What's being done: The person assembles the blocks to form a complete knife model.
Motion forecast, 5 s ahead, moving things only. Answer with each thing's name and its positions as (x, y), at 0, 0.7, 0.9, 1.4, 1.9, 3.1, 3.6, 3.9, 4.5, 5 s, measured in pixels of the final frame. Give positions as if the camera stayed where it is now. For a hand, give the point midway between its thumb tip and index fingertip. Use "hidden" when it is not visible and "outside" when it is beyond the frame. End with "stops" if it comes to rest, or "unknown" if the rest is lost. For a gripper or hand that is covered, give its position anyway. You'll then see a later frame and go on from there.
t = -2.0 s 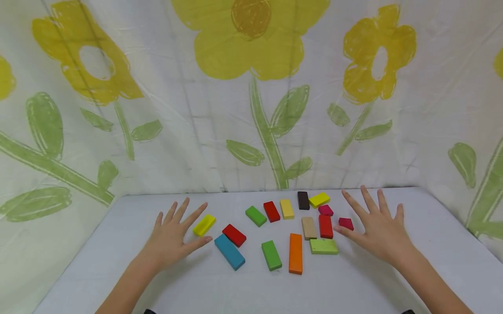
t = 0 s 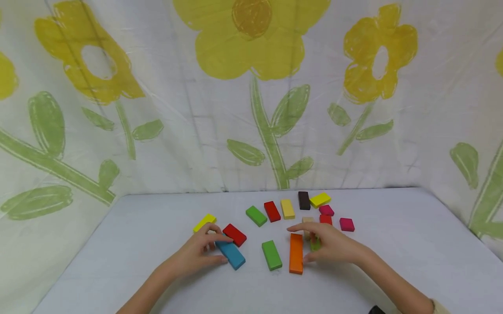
long orange block: (296, 254) (295, 254) (294, 254) (295, 258) (294, 255) (274, 237) (267, 242) stops
right hand: (291, 246) (289, 250) (290, 252) (290, 251) (291, 255) (271, 238) (271, 243) stops

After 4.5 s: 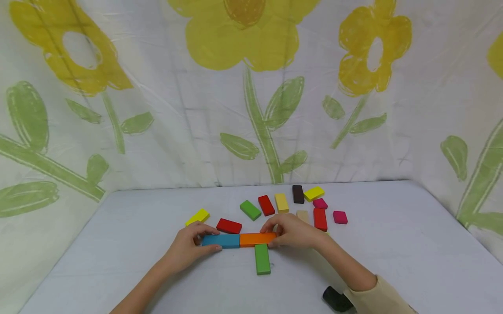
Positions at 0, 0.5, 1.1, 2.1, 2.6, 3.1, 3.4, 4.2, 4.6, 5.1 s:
bright yellow block: (197, 218) (197, 218) (197, 218) (197, 218) (197, 218) (197, 219) (198, 218) (204, 213) (208, 211) (224, 209)
right hand: (262, 240) (262, 239) (263, 238) (235, 211) (208, 208) (198, 215) (199, 216) (198, 216) (202, 213) (217, 211)

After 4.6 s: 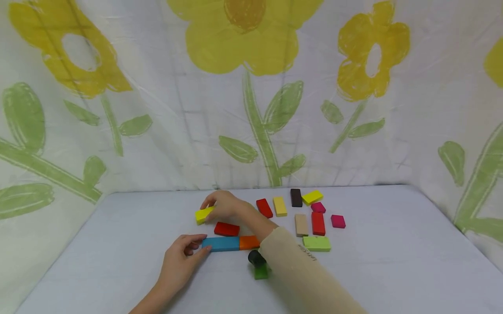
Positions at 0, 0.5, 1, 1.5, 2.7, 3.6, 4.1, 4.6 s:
bright yellow block: (206, 214) (222, 212) (237, 215) (258, 220) (286, 231) (288, 237) stops
left hand: (206, 242) (211, 244) (225, 245) (228, 244) stops
right hand: (200, 215) (215, 214) (230, 218) (252, 222) (280, 235) (280, 240) stops

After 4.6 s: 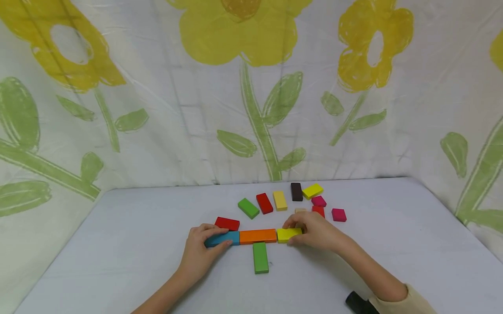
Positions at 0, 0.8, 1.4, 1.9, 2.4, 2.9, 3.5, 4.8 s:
red block: (227, 223) (227, 223) (227, 223) (227, 223) (227, 223) (227, 223) (226, 218) (254, 217)
right hand: (282, 236) (281, 234) (281, 234) (262, 221) (232, 222) (227, 224) (222, 219) (250, 218)

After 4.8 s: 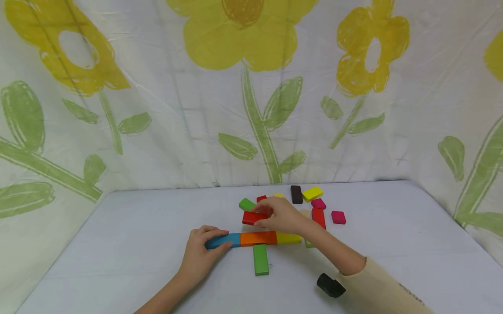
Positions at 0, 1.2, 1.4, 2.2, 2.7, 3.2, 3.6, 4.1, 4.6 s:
red block: (255, 219) (299, 224) (303, 227) (313, 232) (313, 233) stops
lime green block: (310, 243) (310, 243) (324, 250) (331, 256) stops
right hand: (251, 219) (296, 226) (299, 228) (308, 234) stops

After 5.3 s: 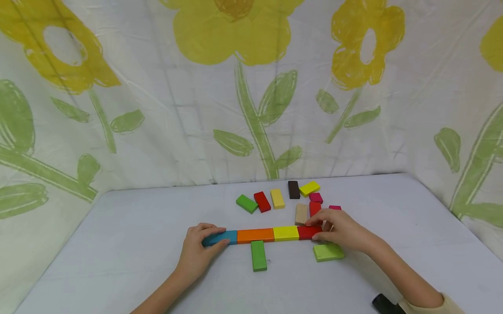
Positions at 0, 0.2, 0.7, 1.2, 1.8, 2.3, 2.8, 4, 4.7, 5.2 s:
lime green block: (329, 252) (329, 252) (329, 252) (327, 252) (328, 250) (336, 231) (336, 227) (335, 230) stops
right hand: (306, 233) (310, 231) (316, 239) (318, 252) (319, 250) (327, 232) (327, 228) (325, 232) (327, 229) (313, 225)

